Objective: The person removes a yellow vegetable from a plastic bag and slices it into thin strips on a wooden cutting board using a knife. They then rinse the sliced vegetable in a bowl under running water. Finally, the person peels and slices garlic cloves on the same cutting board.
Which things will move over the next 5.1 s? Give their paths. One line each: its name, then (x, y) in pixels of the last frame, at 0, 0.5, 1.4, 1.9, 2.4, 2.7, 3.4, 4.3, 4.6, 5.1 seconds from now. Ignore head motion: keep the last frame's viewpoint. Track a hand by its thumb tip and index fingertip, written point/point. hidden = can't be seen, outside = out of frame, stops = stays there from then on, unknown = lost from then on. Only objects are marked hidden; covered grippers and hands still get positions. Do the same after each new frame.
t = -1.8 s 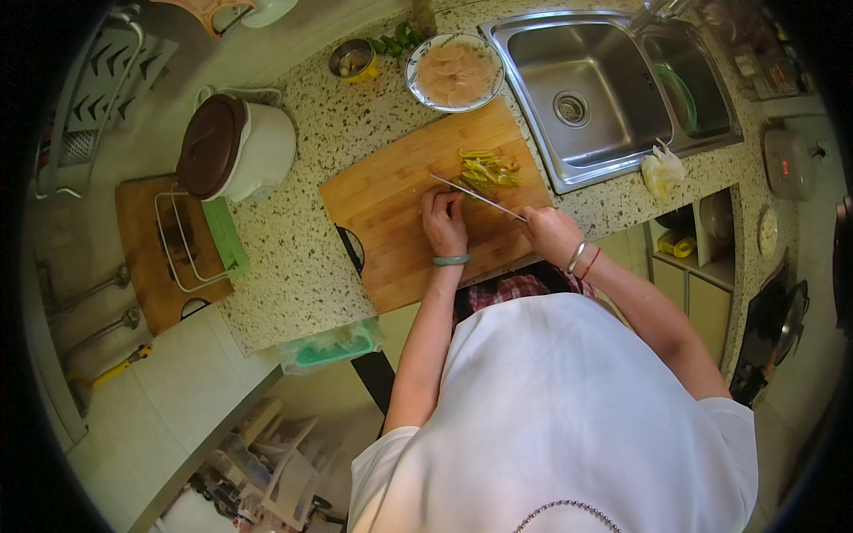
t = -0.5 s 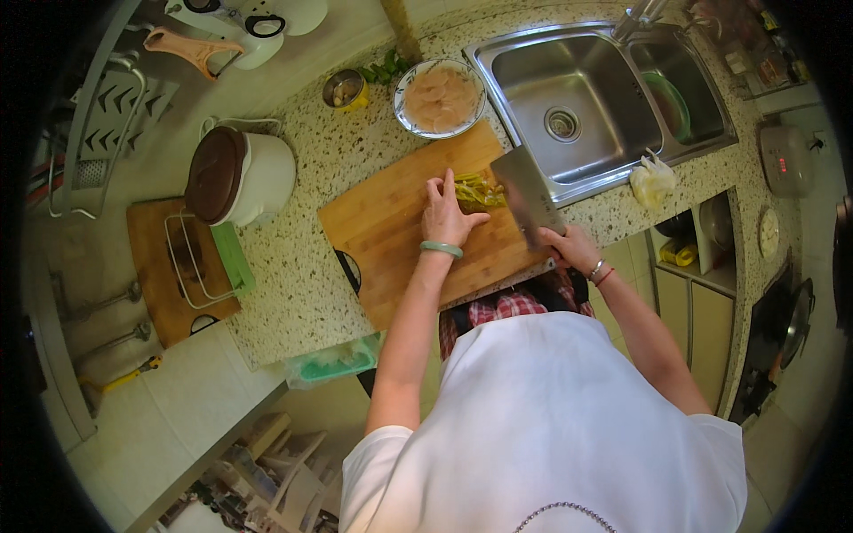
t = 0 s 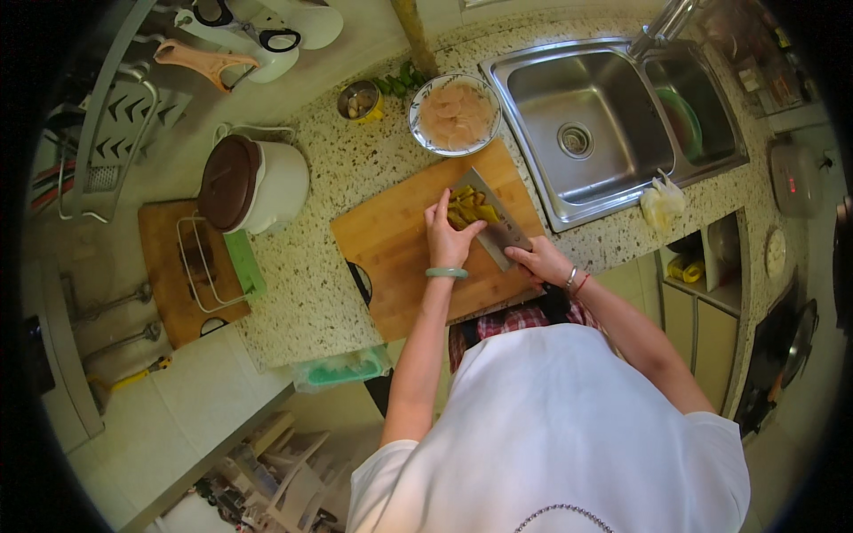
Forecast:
cleaver with black handle: (496, 227) (511, 137) (511, 206) (405, 276) (561, 185) (532, 195) (573, 182) (511, 212) (564, 176) (617, 125)
sliced yellow vegetable strips: (471, 209) (455, 119) stops
left hand: (482, 222)/(446, 188) (453, 137)/(431, 116) (417, 167)/(412, 160) (358, 275)/(350, 268) (388, 264)/(377, 256) (393, 258)/(388, 250) (385, 271)/(380, 264) (517, 220)/(516, 217) (567, 178)/(565, 179) (615, 124)/(612, 131)
right hand: (508, 251)/(522, 266) (523, 170)/(527, 181) (546, 238)/(544, 223) (433, 295)/(440, 298) (567, 214)/(571, 229) (555, 235)/(554, 230) (580, 213)/(580, 224) (544, 259)/(550, 217) (644, 210)/(644, 197) (683, 96)/(678, 91)

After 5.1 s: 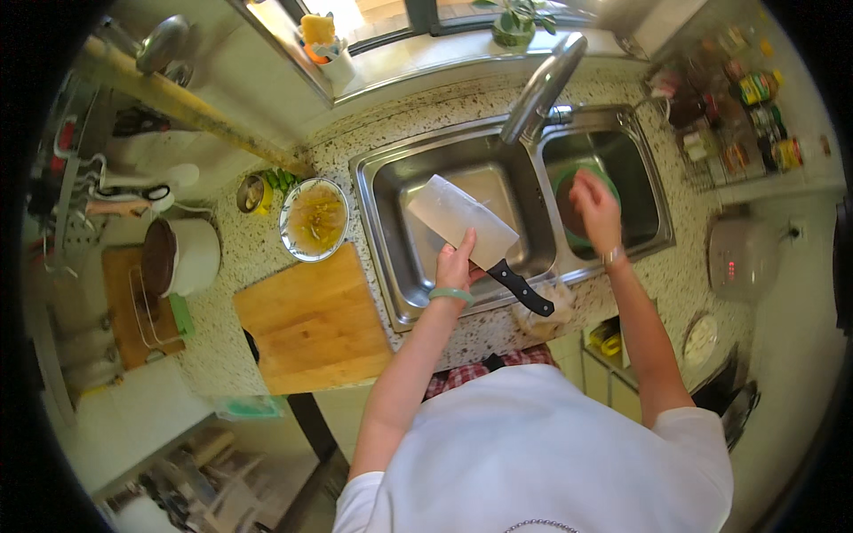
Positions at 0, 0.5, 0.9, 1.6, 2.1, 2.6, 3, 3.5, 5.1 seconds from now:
cleaver with black handle: (473, 229) (480, 195) (473, 212) (481, 215) (454, 258) (328, 337) (315, 338) stops
sliced yellow vegetable strips: (319, 220) (319, 220) (319, 220) (319, 220) (319, 220) (319, 220) (319, 220) (328, 216) (443, 229)
white patterned bowl of food: (315, 219) (315, 219) (315, 219) (315, 219) (315, 219) (315, 219) (325, 217) (327, 215) (443, 228)
left hand: (471, 228)/(475, 232) (483, 197)/(489, 206) (479, 217)/(483, 219) (438, 235)/(429, 228) (387, 292)/(382, 283) (291, 309)/(288, 300) (306, 240)/(300, 235) (310, 239)/(310, 232) (413, 242)/(413, 229)
right hand: (578, 187)/(577, 178) (584, 109)/(587, 107) (565, 147)/(564, 153) (510, 236)/(504, 249) (509, 291)/(511, 272) (379, 340)/(362, 326) (365, 330)/(365, 317) (359, 210)/(360, 213) (481, 237)/(476, 241)

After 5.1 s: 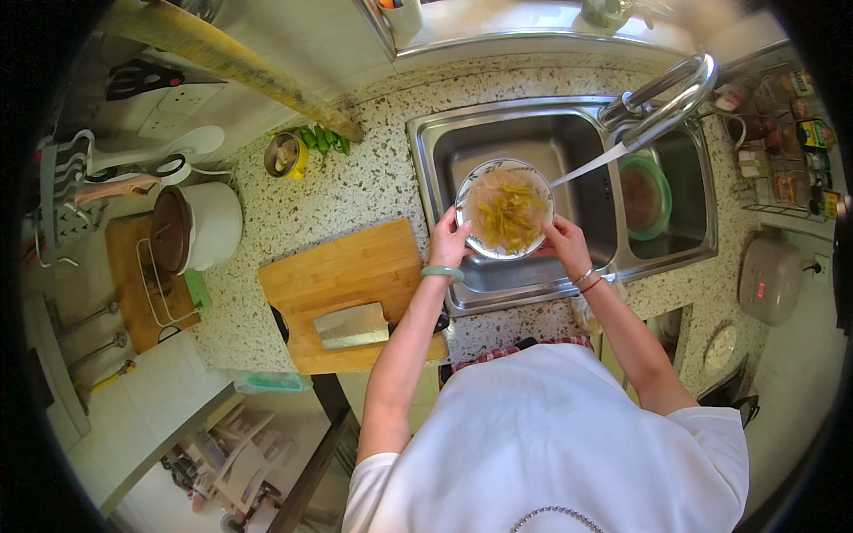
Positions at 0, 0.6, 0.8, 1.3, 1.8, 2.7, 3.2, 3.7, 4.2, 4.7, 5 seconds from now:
sliced yellow vegetable strips: (508, 212) (520, 209) (514, 212) (436, 190) (378, 184) (369, 185) stops
white patterned bowl of food: (505, 209) (518, 207) (510, 210) (432, 187) (373, 182) (364, 184) stops
garlic clove: hidden hidden hidden hidden hidden hidden hidden hidden (330, 257) (343, 311) (338, 319)
left hand: (470, 222)/(469, 205) (481, 219)/(481, 202) (474, 219)/(474, 204) (397, 206)/(401, 193) (344, 202)/(346, 192) (288, 159)/(283, 153) (291, 161)/(279, 141) (285, 156)/(284, 151) (342, 255)/(341, 244) (360, 291)/(346, 275) (362, 289)/(349, 281)
right hand: (543, 222)/(536, 225) (554, 222)/(546, 225) (547, 223)/(540, 229) (482, 193)/(473, 196) (417, 183)/(416, 190) (538, 216)/(529, 233) (696, 113)/(688, 111) (678, 144)/(670, 136) (538, 243)/(529, 242) (474, 289)/(472, 286) (428, 309)/(426, 303)

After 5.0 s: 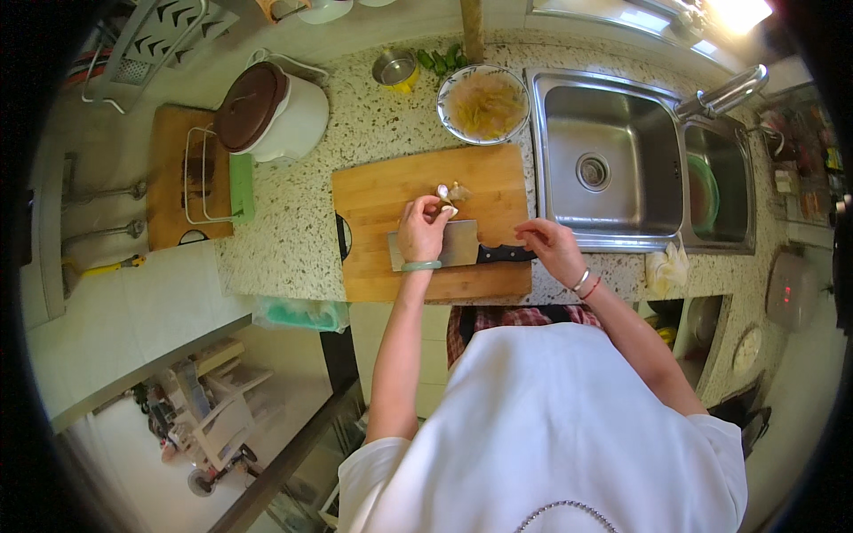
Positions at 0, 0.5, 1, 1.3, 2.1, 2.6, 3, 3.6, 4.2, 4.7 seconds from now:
garlic clove: (443, 192) (445, 187) (475, 243) (484, 258) (486, 277) (489, 271) (485, 268) (492, 259) (493, 250) (486, 263)
left hand: (448, 212)/(436, 202) (449, 192)/(435, 189) (471, 246)/(470, 235) (472, 261)/(474, 255) (473, 277)/(477, 277) (480, 271)/(480, 272) (476, 270)/(473, 270) (460, 262)/(464, 266) (467, 256)/(466, 248) (477, 266)/(474, 258)
right hand: (524, 236)/(521, 230) (509, 257)/(507, 249) (484, 256)/(480, 237) (484, 269)/(487, 251) (490, 285)/(492, 273) (493, 278)/(496, 271) (487, 275)/(491, 263) (492, 265)/(476, 252) (493, 262)/(492, 239) (489, 273)/(487, 250)

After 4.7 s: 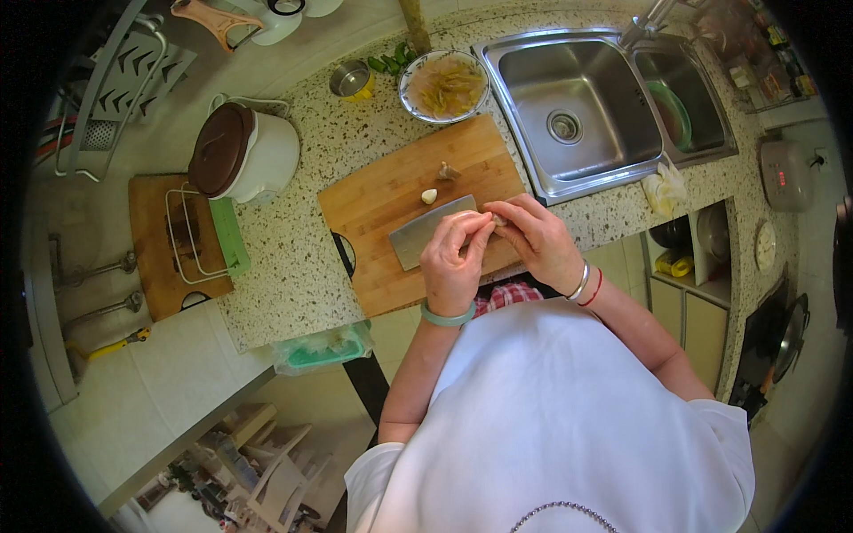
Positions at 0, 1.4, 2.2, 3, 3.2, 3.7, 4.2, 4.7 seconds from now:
garlic clove: (497, 220) (502, 212) (502, 224) (494, 216) (500, 213) (490, 199) (480, 188) (492, 173)
left hand: (489, 226)/(484, 219) (447, 222)/(454, 219) (490, 228)/(489, 222) (478, 223)/(476, 219) (485, 218)/(481, 214) (475, 203)/(478, 201) (463, 187)/(467, 184) (467, 185)/(467, 176)
right hand: (503, 229)/(495, 206) (511, 217)/(492, 199) (509, 228)/(503, 216) (504, 219)/(498, 199) (505, 221)/(499, 200) (500, 210)/(494, 191) (490, 196)/(480, 173) (493, 194)/(481, 146)

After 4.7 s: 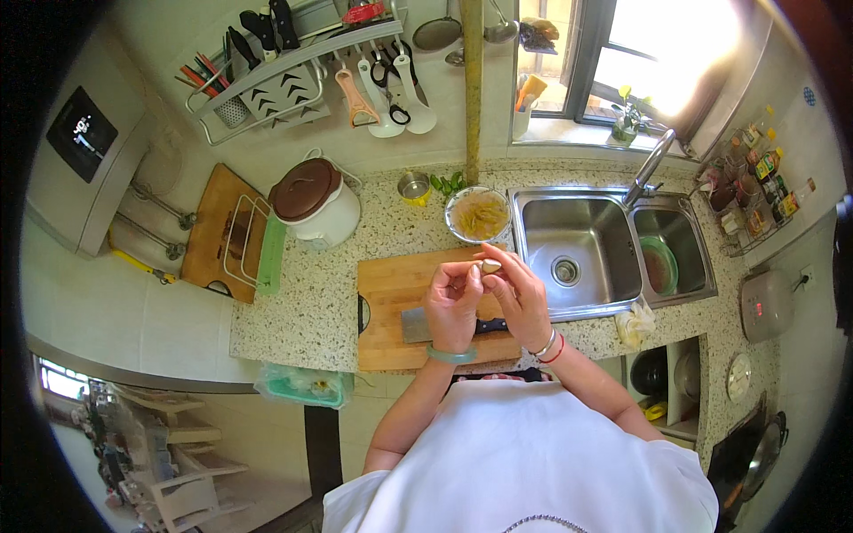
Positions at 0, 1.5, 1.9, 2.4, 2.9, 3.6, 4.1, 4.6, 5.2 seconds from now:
garlic clove: (489, 266) (388, 301) (388, 308) (397, 310) (409, 313) (426, 322) (453, 317) (431, 307) (452, 311)
papery garlic skin: hidden (380, 303) (368, 326) (356, 348) (334, 386) hidden hidden hidden hidden
left hand: (473, 270)/(474, 266) (374, 306)/(378, 303) (373, 309)/(377, 306) (351, 355)/(352, 354) (328, 390)/(321, 386) (384, 334)/(384, 326) (450, 316)/(453, 313) (423, 309)/(429, 309) (424, 306)/(423, 297)
right hand: (486, 278)/(487, 248) (399, 305)/(392, 294) (390, 314)/(379, 299) (402, 306)/(396, 303) (409, 314)/(405, 309) (430, 321)/(430, 317) (460, 316)/(460, 312) (468, 321)/(469, 320) (457, 310)/(457, 308)

